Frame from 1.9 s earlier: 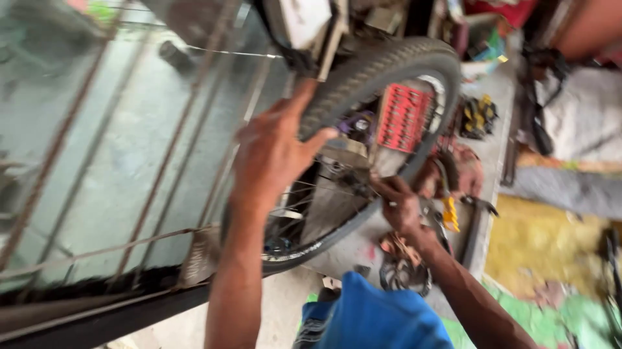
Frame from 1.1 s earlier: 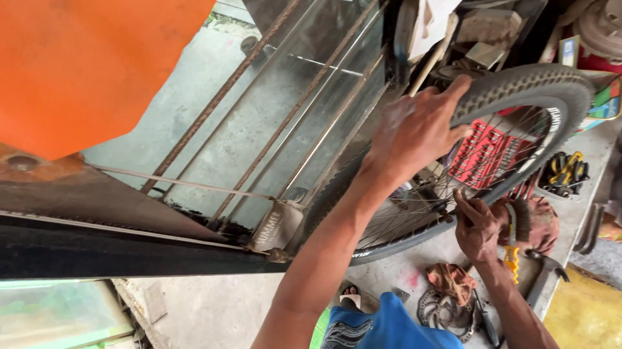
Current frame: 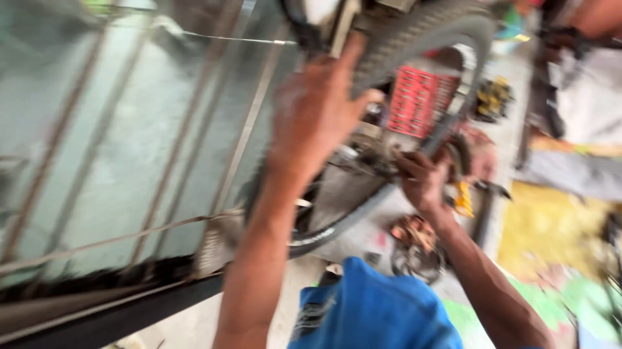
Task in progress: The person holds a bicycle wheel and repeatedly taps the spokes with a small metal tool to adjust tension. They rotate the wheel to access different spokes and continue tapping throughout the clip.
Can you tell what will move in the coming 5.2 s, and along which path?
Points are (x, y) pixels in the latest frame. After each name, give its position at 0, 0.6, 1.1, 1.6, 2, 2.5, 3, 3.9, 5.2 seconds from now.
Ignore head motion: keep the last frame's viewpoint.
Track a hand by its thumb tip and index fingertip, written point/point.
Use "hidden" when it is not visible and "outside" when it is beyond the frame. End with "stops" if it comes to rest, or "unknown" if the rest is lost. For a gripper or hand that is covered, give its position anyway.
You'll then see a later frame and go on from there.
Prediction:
black bicycle wheel: (364, 150) (366, 151) (372, 160) (378, 169) (379, 176) (378, 176) (372, 174) stops
small thin hand tool: (397, 155) (368, 162) (368, 165) (365, 170) (314, 199) (300, 224) (295, 225) (293, 221) (295, 218)
left hand: (375, 99)/(354, 37) (374, 91)/(356, 30) (384, 96)/(372, 25) (394, 106)/(379, 47) (399, 112)/(380, 60) (407, 115)/(378, 78) (391, 116)/(364, 76) (386, 109)/(359, 73) (382, 115)/(356, 72)
right hand: (406, 165)/(400, 158) (372, 180)/(372, 162) (367, 178)/(372, 160) (360, 187)/(367, 167) (333, 219)/(326, 197) (310, 248)/(300, 222) (316, 246)/(295, 226) (311, 236)/(302, 213) (320, 234)/(305, 210)

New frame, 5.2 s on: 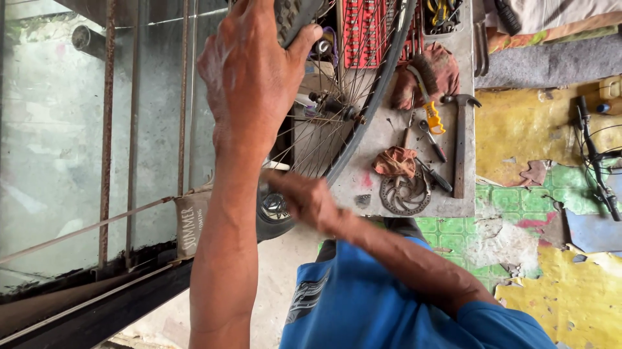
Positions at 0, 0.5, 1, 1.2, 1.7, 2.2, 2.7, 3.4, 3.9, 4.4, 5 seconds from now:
black bicycle wheel: (319, 101) (318, 103) (318, 100) (317, 102) (312, 102) (314, 101) (316, 96) (318, 93) (316, 90) (309, 91) (310, 90)
small thin hand tool: (267, 175) (295, 134) (270, 173) (287, 152) (292, 142) (287, 164) (302, 132) (301, 109) (306, 111) (324, 108) (285, 110)
left hand: (315, 33)/outside (307, 32)/outside (313, 33)/outside (310, 33)/outside (300, 34)/outside (301, 35)/outside (295, 38)/outside (303, 27)/outside (302, 27)/outside (298, 24)/outside (297, 29)/outside
right hand: (297, 185)/(275, 165) (300, 167)/(285, 152) (292, 182)/(279, 172) (316, 169)/(281, 152) (306, 164)/(290, 154) (306, 165)/(293, 151) (317, 162)/(288, 135) (312, 128)/(308, 104) (325, 133)/(313, 106) (323, 133)/(313, 106) (302, 136)/(293, 106)

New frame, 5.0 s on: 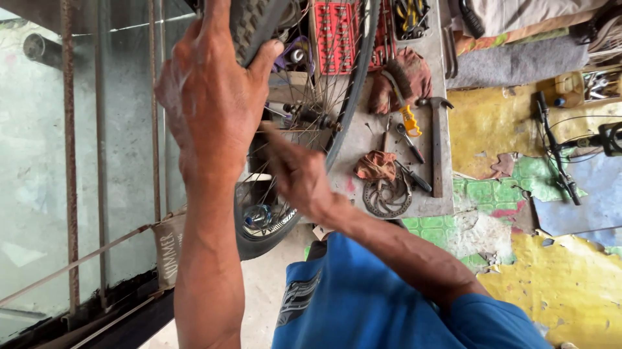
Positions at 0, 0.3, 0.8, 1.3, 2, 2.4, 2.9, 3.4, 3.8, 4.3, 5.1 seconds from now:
black bicycle wheel: (295, 111) (292, 113) (295, 116) (298, 116) (298, 115) (306, 117) (305, 122) (305, 124) (307, 124) (303, 120) (302, 123)
small thin hand tool: (267, 127) (302, 126) (259, 129) (253, 142) (283, 132) (256, 144) (311, 125) (253, 194) (251, 191) (304, 150) (277, 181)
left hand: (278, 49)/outside (267, 49)/outside (270, 57)/(221, 4) (271, 56)/outside (276, 60)/outside (279, 57)/outside (284, 61)/outside (289, 63)/(241, 7) (287, 61)/(240, 10) (288, 56)/(242, 14) (276, 55)/outside
right hand: (287, 153)/(276, 123) (315, 151)/(299, 122) (272, 154)/(265, 130) (260, 164)/(249, 141) (296, 154)/(283, 125) (263, 164)/(250, 146) (322, 143)/(314, 123) (278, 210)/(256, 184) (279, 204)/(259, 180) (304, 195)/(294, 165) (297, 204)/(275, 185)

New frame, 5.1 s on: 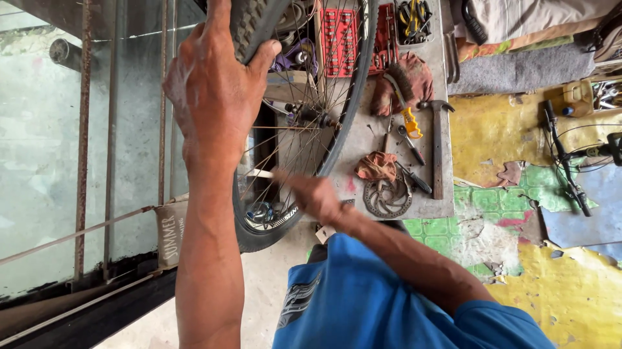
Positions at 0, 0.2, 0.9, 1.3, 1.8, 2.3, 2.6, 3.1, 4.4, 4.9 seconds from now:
black bicycle wheel: (297, 111) (298, 111) (298, 100) (303, 87) (315, 78) (301, 89) (298, 85) (298, 67) (296, 61) (296, 59)
small thin hand tool: (277, 174) (318, 137) (307, 122) (305, 121) (304, 139) (286, 160) (306, 133) (326, 126) (295, 173) (310, 169)
left hand: (275, 48)/outside (274, 52)/outside (268, 52)/outside (267, 42)/outside (286, 12)/outside (269, 15)/outside (281, 27)/outside (263, 85)/(200, 43) (258, 54)/(194, 13) (250, 54)/(191, 11)
right hand: (295, 197)/(274, 177) (321, 152)/(311, 132) (314, 146)/(301, 121) (313, 141)/(300, 119) (313, 166)/(302, 146) (297, 182)/(281, 167) (311, 156)/(293, 141) (337, 136)/(325, 117) (319, 175)/(297, 162) (321, 178)/(305, 165)

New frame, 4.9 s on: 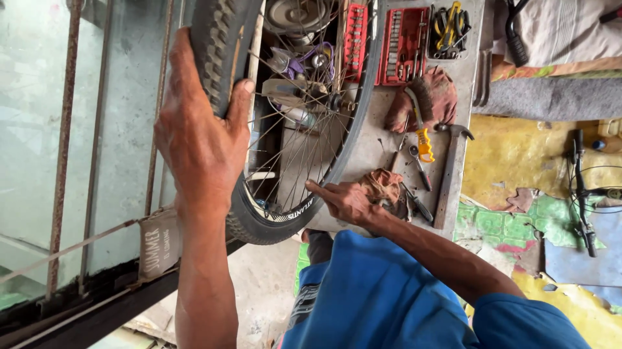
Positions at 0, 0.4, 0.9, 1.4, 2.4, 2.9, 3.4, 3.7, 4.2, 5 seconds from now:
black bicycle wheel: (299, 97) (297, 94) (290, 105) (292, 107) (288, 98) (293, 100) (291, 101) (298, 101) (293, 108) (293, 106)
small thin hand tool: (310, 184) (312, 171) (309, 181) (303, 197) (311, 152) (298, 132) (305, 130) (267, 168) (298, 144) (307, 130)
left hand: (248, 85)/(183, 38) (250, 81)/(181, 34) (245, 92)/(175, 48) (246, 92)/(173, 51) (238, 88)/(169, 40) (241, 85)/(170, 34) (246, 85)/(173, 40) (258, 88)/(185, 42) (257, 87)/(182, 48) (271, 102)/(173, 46)
right hand: (320, 193)/(305, 180) (318, 180)/(305, 165) (322, 182)/(305, 174) (324, 190)/(304, 183) (325, 159)/(312, 144) (312, 144)/(303, 120) (310, 151)/(293, 131) (301, 171)/(280, 154) (303, 160)/(287, 145) (324, 139)/(312, 124)

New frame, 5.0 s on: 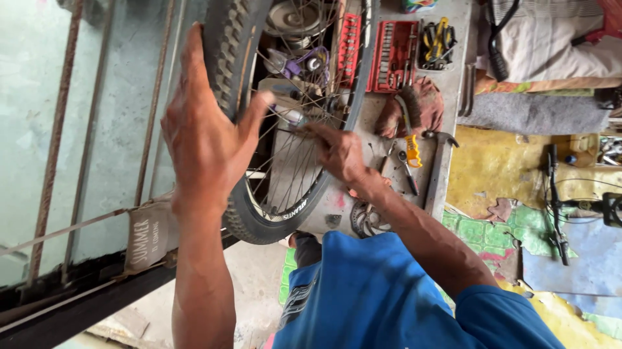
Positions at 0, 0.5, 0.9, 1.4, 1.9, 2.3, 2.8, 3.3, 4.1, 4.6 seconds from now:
black bicycle wheel: (296, 97) (291, 109) (295, 111) (295, 103) (289, 106) (293, 106) stops
small thin hand tool: (303, 129) (307, 128) (312, 146) (297, 154) (302, 136) (302, 137) (298, 161) (265, 183) (281, 191) (294, 175)
left hand: (276, 92)/(185, 30) (253, 183)/(182, 145) (246, 122)/(176, 41) (247, 96)/(184, 14) (246, 96)/(186, 12) (253, 98)/(191, 9) (261, 98)/(198, 11) (259, 100)/(199, 19) (264, 100)/(201, 19) (261, 98)/(194, 22)
right hand: (319, 138)/(308, 123) (319, 134)/(308, 123) (325, 154)/(316, 139) (298, 177)/(286, 156) (309, 161)/(299, 142) (309, 171)/(295, 146) (302, 185)/(292, 160) (302, 200)/(280, 176) (314, 194)/(289, 177) (306, 199)/(287, 179)

